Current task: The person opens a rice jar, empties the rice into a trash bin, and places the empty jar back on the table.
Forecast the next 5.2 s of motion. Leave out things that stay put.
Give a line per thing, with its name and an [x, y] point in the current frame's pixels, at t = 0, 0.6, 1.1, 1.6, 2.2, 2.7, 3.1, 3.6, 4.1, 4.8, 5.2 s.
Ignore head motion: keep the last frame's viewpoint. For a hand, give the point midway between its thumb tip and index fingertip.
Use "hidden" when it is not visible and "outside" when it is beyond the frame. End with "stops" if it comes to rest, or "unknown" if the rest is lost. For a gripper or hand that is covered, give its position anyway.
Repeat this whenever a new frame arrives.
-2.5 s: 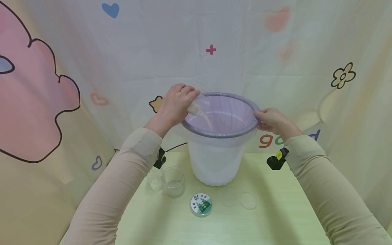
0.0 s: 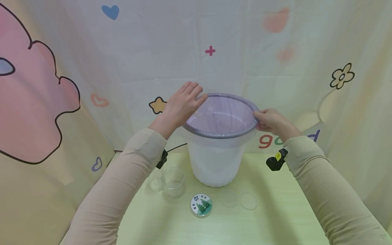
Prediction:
clear plastic rice jar: [196, 107] [197, 107] [200, 106] [202, 107] [204, 108] [207, 110] [208, 110] [206, 109] [203, 105] stops
left hand: [198, 101] [198, 102] [199, 105] [202, 107] [204, 108] [208, 109] [207, 107] [207, 106] [210, 103] [211, 99] [210, 97]

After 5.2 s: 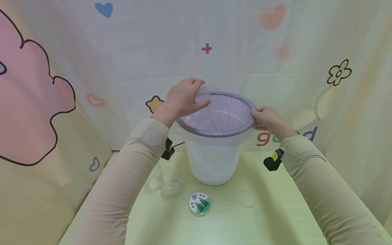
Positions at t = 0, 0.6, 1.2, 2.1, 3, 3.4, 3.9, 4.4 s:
clear plastic rice jar: [200, 103] [199, 107] [198, 104] [198, 99] [198, 102] [199, 112] [199, 110] [198, 108]
left hand: [207, 95] [204, 90] [204, 93] [207, 99] [206, 98] [202, 97] [197, 97] [194, 97]

